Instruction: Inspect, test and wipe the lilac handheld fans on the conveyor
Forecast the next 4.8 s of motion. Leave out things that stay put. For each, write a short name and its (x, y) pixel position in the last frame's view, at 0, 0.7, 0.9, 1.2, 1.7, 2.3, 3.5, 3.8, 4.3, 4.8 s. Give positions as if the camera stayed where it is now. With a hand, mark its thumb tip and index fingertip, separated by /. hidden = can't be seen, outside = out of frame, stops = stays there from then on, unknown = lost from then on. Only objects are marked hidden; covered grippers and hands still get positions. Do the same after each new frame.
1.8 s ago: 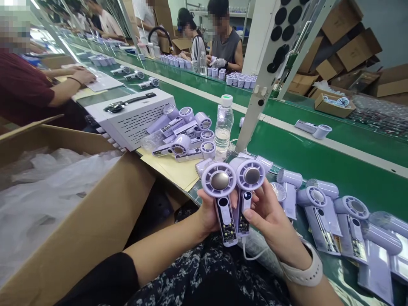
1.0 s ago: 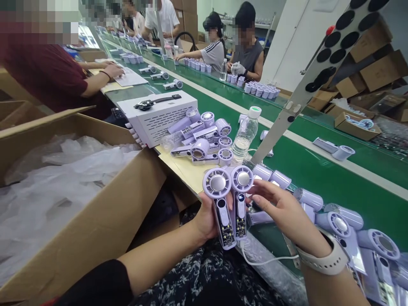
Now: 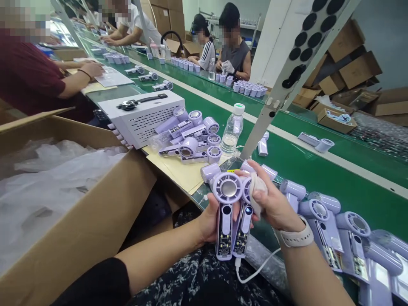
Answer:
lilac handheld fan: (226, 212) (229, 187) (248, 189) (244, 179) (262, 193) (269, 199) (271, 205) (272, 204) (294, 230) (283, 224)
lilac handheld fan: (246, 212) (247, 178) (264, 182) (259, 191) (322, 222) (315, 229) (317, 231) (320, 231) (327, 253) (335, 258)
white wiping cloth: (258, 192) (274, 179) stops
white charging cable: (254, 274) (256, 244) (277, 256) (288, 261) (292, 267) stops
left hand: (207, 194)/(235, 220) (208, 182)/(237, 191) (232, 181)/(253, 189) (245, 173)/(251, 170) (276, 215)/(271, 191) (283, 233)/(273, 201) (283, 226)/(274, 209) (287, 224)/(275, 206) (293, 224)/(280, 212) (287, 215)/(289, 227)
right hand: (249, 188)/(245, 168) (251, 209)/(249, 223) (263, 214)/(258, 231) (280, 215)/(267, 222) (311, 232)/(300, 218) (306, 237)/(295, 225) (318, 237)/(300, 232) (322, 236)/(304, 234) (337, 245)/(312, 231) (345, 241)/(325, 247)

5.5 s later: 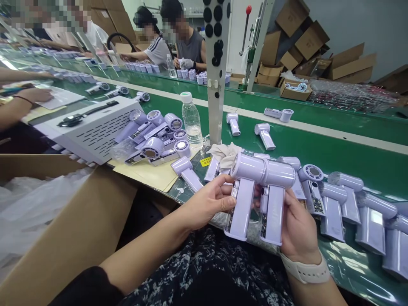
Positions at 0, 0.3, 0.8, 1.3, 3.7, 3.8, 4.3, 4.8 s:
lilac handheld fan: (244, 194) (243, 193) (192, 264) (216, 190) hidden hidden hidden hidden
lilac handheld fan: (276, 199) (273, 198) (284, 197) (297, 195) hidden hidden hidden hidden
lilac handheld fan: (265, 135) (265, 135) (265, 135) (265, 135) (263, 123) (263, 116) (209, 172) (192, 159)
lilac handheld fan: (233, 124) (233, 124) (233, 124) (233, 124) (249, 123) (245, 121) (229, 173) (213, 153)
white charging cable: (241, 220) (241, 220) (241, 220) (241, 220) (241, 220) (241, 220) (241, 220) (230, 216)
left hand: (242, 198)/(243, 184) (242, 202)/(241, 185) (194, 228)/(208, 179) (221, 161)/(208, 148) (199, 192)/(206, 189) (201, 191)/(208, 188) (206, 160)/(223, 172) (170, 152)/(205, 161)

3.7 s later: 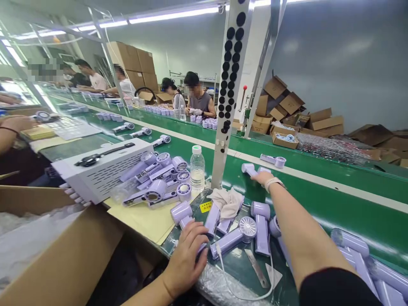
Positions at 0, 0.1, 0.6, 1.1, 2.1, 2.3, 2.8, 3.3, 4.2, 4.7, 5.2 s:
lilac handheld fan: (263, 173) (262, 168) (217, 231) (204, 218) (209, 225) (207, 227) (211, 242) (201, 248) (217, 232) (228, 236) (249, 257)
lilac handheld fan: (251, 171) (247, 170) (236, 235) (221, 211) (230, 218) (230, 220) (230, 229) (225, 231) (270, 255) (282, 265) (282, 280)
white charging cable: (245, 297) (245, 297) (245, 297) (239, 293) (237, 277) (235, 278) (242, 285) (234, 288) hidden hidden hidden
left hand: (200, 248)/(208, 244) (202, 248)/(210, 244) (214, 218)/(228, 228) (186, 212)/(213, 217) (193, 212)/(219, 227) (190, 218)/(217, 231) (191, 237)/(222, 244) (176, 247)/(213, 251) (214, 238)/(214, 221) (242, 267)/(233, 243) (248, 289)/(251, 277)
right hand: (250, 174)/(253, 172) (253, 175)/(256, 176) (247, 236)/(244, 218) (226, 271)/(225, 284) (234, 277)/(226, 290) (234, 272)/(230, 297) (241, 270)/(236, 305) (230, 280)/(222, 299) (247, 268)/(246, 238) (268, 271)/(264, 250) (275, 296)/(266, 262)

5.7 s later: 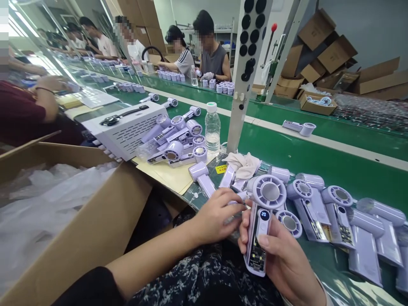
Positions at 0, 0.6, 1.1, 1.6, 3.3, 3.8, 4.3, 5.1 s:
lilac handheld fan: (263, 218) (239, 217) (241, 215) (236, 217) hidden hidden (214, 223) (293, 222)
translucent bubble wrap bag: hidden hidden hidden hidden hidden (79, 187) (155, 164) (198, 170)
left hand: (239, 214)/(243, 210) (166, 177)/(171, 173) (197, 194)/(198, 200) (227, 202)/(227, 197) (74, 208)/(74, 207) (86, 188)/(86, 184) (171, 181)/(173, 169) unknown
right hand: (258, 234)/(249, 219) (231, 233)/(225, 219) (234, 228)/(231, 216) (228, 231)/(225, 215) unknown

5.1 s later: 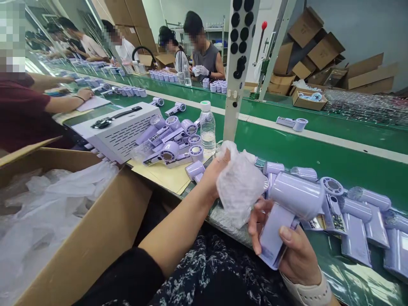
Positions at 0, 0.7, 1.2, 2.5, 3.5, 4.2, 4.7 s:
lilac handheld fan: (287, 212) (274, 201) (263, 202) (237, 190) hidden hidden hidden
translucent bubble wrap bag: (194, 170) (224, 173) (223, 170) hidden (230, 196) (300, 229) (284, 209)
right hand: (282, 229)/(261, 204) (261, 201)/(260, 197) (262, 209)/(258, 194) (228, 217)/(227, 208) (284, 196)/(278, 196) (302, 222)/(310, 221) (333, 212)/(333, 214)

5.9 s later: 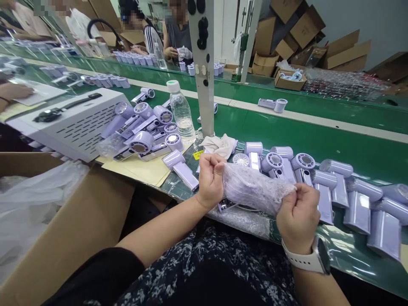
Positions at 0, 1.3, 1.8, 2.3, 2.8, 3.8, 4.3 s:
lilac handheld fan: hidden (249, 184) (247, 185) (253, 191) (247, 194) (105, 225) hidden
translucent bubble wrap bag: (256, 189) (200, 157) (200, 157) (200, 157) (200, 157) (113, 229) hidden
left hand: (224, 164)/(218, 167) (255, 198)/(245, 166) (255, 203)/(247, 170) (243, 197)/(241, 161) (228, 173)/(231, 175) (76, 188)/(87, 184) (216, 195)/(211, 205)
right hand: (289, 190)/(291, 187) (271, 191)/(265, 189) (256, 195)/(247, 186) (267, 211)/(272, 187) (258, 215)/(260, 199) unknown

